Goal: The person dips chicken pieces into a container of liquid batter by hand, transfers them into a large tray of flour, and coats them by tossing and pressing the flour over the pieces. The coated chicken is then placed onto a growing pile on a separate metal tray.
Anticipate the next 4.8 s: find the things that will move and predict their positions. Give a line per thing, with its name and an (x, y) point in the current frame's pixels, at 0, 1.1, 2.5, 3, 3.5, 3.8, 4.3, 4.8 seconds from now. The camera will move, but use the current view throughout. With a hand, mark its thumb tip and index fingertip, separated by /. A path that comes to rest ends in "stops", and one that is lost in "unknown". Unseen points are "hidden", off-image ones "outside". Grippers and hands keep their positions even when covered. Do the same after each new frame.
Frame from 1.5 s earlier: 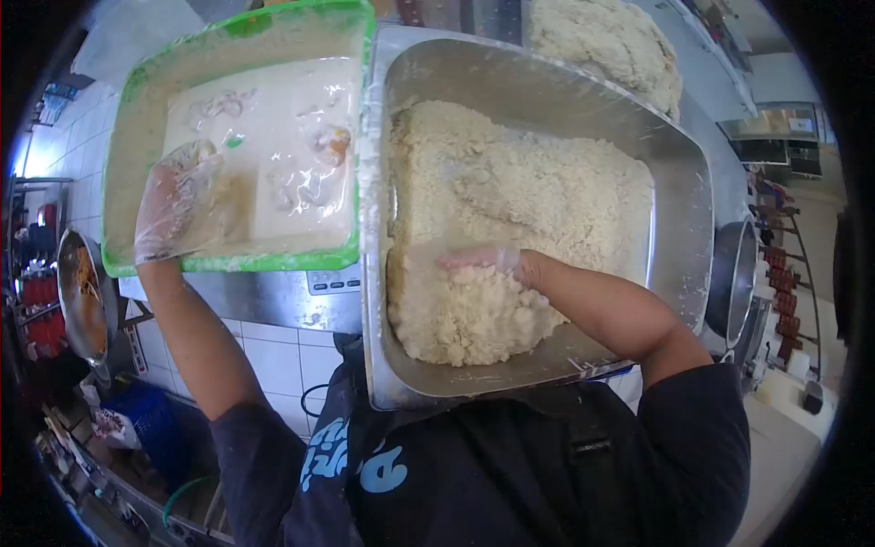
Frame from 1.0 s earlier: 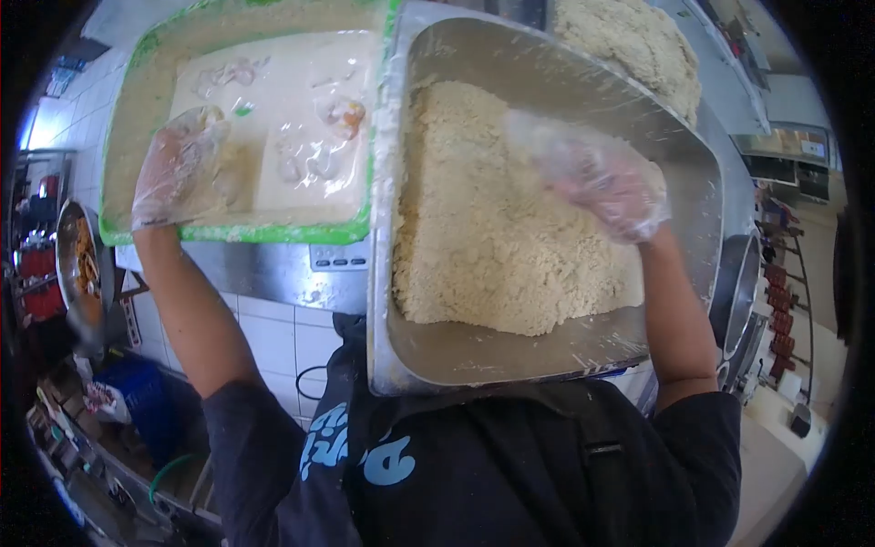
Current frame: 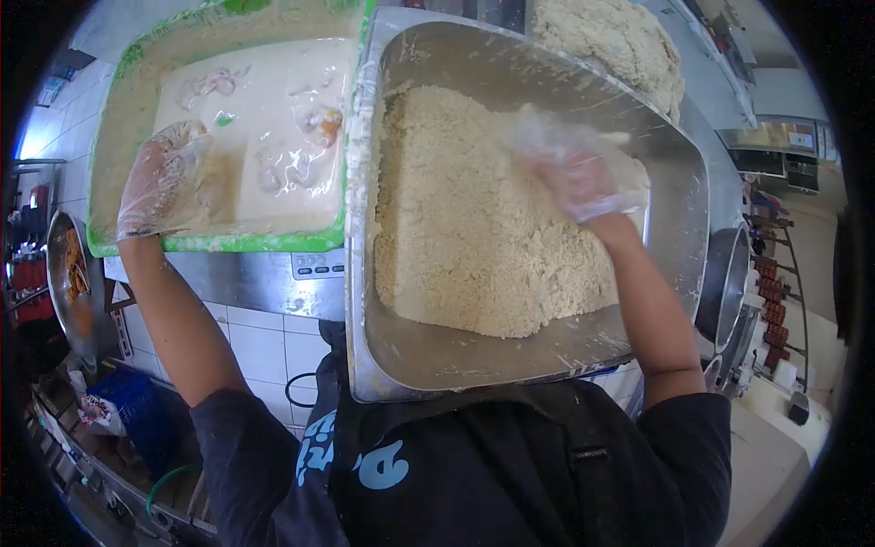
right hand: (531, 168)/(532, 131) (475, 177)/(474, 115) (408, 320)/(428, 287) (514, 153)/(512, 122) (527, 140)/(520, 111) (441, 140)/(423, 111) (485, 111)/(476, 98) (478, 186)/(483, 153)

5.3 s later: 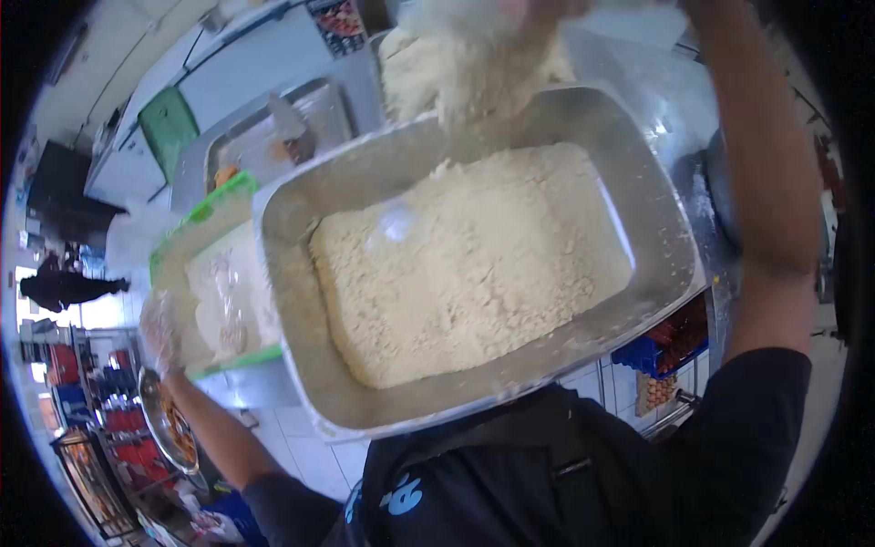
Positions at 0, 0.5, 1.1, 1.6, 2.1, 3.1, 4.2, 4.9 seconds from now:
flour-coated chicken piece: (485, 66) (607, 16) (534, 35) (534, 35) hidden hidden hidden hidden
battered chicken piece: hidden hidden hidden hidden hidden hidden (234, 320) (226, 286)
left hand: (164, 302)/(164, 293) (123, 354)/(128, 354) (152, 342)/(157, 353) (163, 316)/(167, 328) (180, 314)/(167, 285) (171, 307)/(162, 306) (209, 297)/(206, 297) (200, 288)/(192, 289)
right hand: (547, 116)/(510, 52) outside outside outside (564, 73)/(556, 43) (521, 227)/(527, 183) (535, 226)/(535, 181) (535, 224)/(542, 180)

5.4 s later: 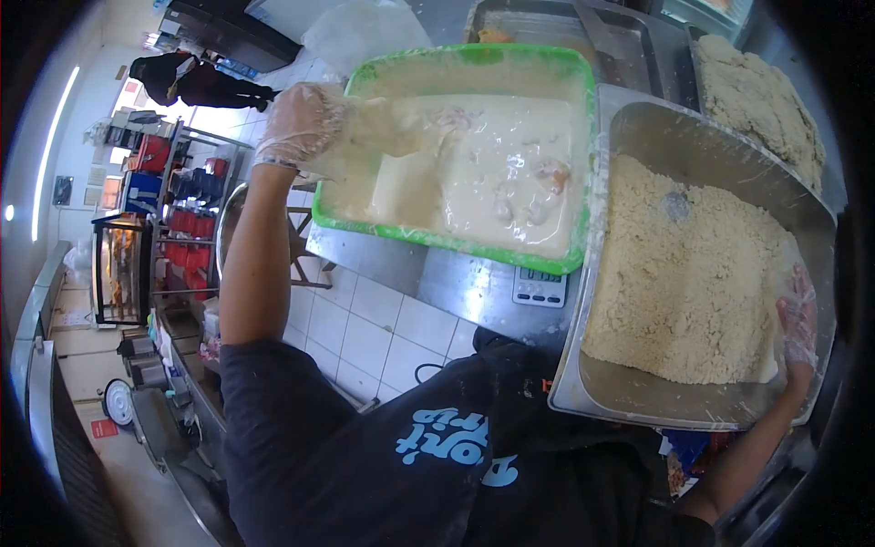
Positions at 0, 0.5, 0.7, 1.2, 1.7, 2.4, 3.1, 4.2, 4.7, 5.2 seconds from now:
battered chicken piece: (376, 131) (356, 155) (514, 183) (650, 288) stops
left hand: (345, 110)/(324, 109) (304, 145)/(288, 134) (466, 193)/(447, 153) (494, 194)/(501, 135) (421, 168)/(408, 156) (429, 172)/(413, 157) (422, 171)/(406, 157) (433, 173)/(421, 157) stops
right hand: (786, 300)/(800, 271) (806, 351)/(814, 319) (803, 342)/(806, 311) (719, 315)/(712, 303) (607, 290)/(602, 301) (618, 213)/(614, 210) (644, 351)/(644, 335) (680, 257)/(675, 250) (694, 300)/(685, 258) (615, 261)/(621, 254)

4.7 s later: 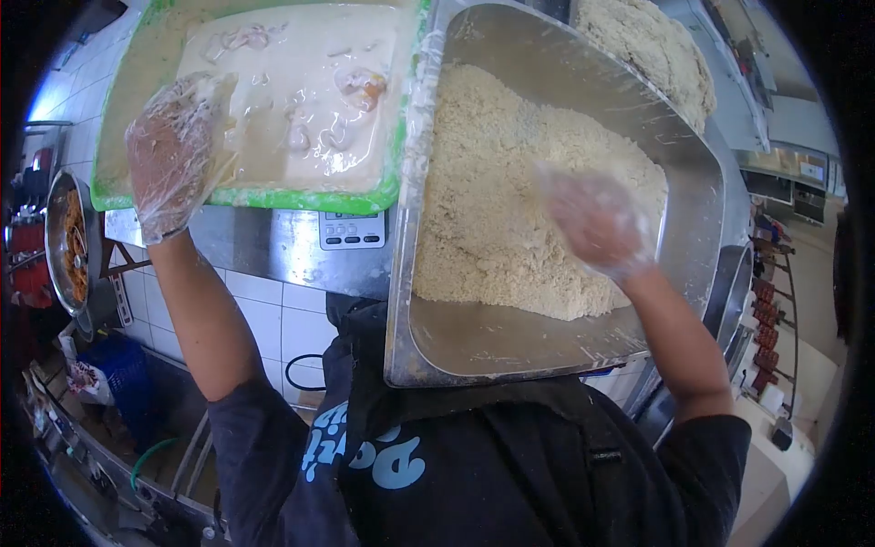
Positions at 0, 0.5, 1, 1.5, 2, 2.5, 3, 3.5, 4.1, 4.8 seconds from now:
battered chicken piece: (495, 215) (495, 215) (481, 225) (511, 236) (511, 236) hidden hidden hidden hidden hidden
right hand: (555, 229)/(541, 182) (450, 189)/(455, 177) (494, 235)/(475, 205) (709, 158)/(660, 116) (542, 285)/(542, 253) (577, 213)/(565, 205) (660, 167)/(648, 158) (479, 211)/(474, 165) (461, 229)/(466, 175) (504, 201)/(504, 154)

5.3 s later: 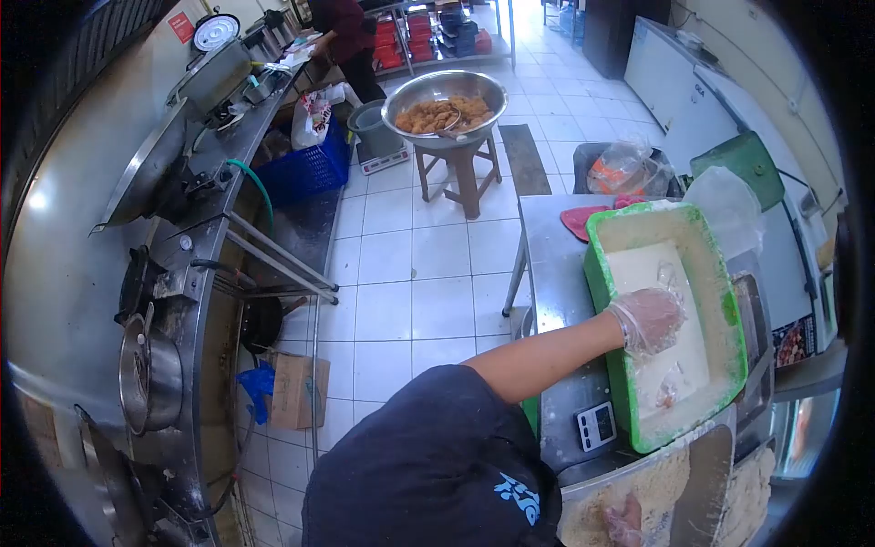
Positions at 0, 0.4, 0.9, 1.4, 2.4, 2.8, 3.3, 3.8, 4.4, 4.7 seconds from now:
left hand: (665, 336)/(659, 326) (668, 337)/(658, 326) (668, 339)/(657, 328) (668, 341)/(658, 328) (658, 314)/(661, 304) (658, 329)/(664, 312) (666, 339)/(672, 323) (666, 339)/(670, 321) (666, 337)/(669, 322) (677, 345)/(680, 331)
right hand: (612, 500)/(624, 482) (602, 512)/(623, 490) (616, 537)/(643, 512) (590, 497)/(609, 480) (677, 534)/(681, 528) (595, 539)/(580, 528) (648, 498)/(631, 493) outside/(648, 537) (627, 494)/(658, 479) (636, 516)/(640, 503)

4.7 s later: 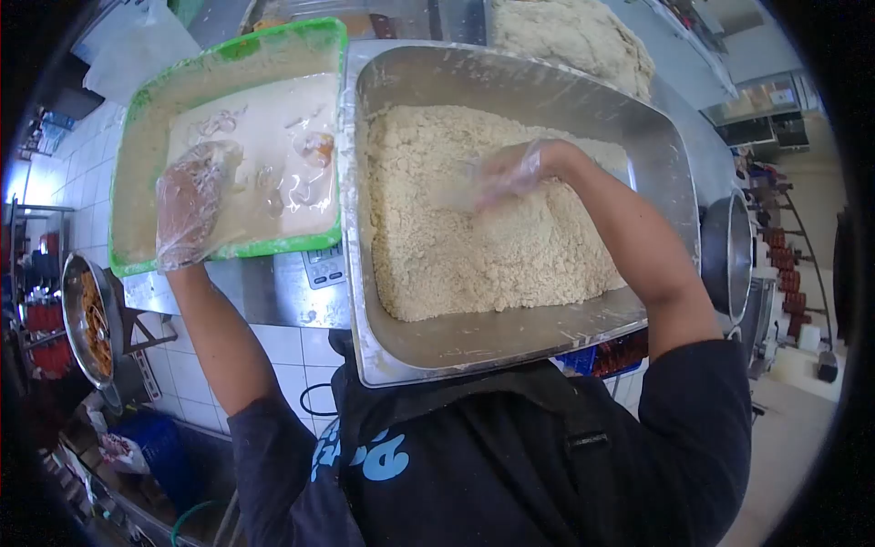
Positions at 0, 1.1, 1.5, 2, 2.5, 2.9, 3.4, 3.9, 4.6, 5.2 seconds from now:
battered chicken piece: hidden hidden hidden (433, 193) (433, 193) (470, 181) (473, 182) (665, 102) (628, 24) (560, 27)
left hand: (219, 165)/(212, 153) (224, 161)/(222, 152) (223, 161)/(221, 152) (229, 163)/(224, 155) (227, 163)/(222, 153) (227, 163)/(226, 152) (229, 158)/(233, 152) (218, 158)/(214, 153) (198, 179)/(188, 171) (208, 180)/(189, 171)
right hand: (481, 207)/(472, 186) (421, 233)/(413, 259) (499, 131)/(496, 115) (497, 145)/(494, 114) (472, 103)/(471, 112) (470, 182)/(465, 140) (469, 181)/(461, 131) (686, 109)/(687, 63) (652, 19)/outside outside

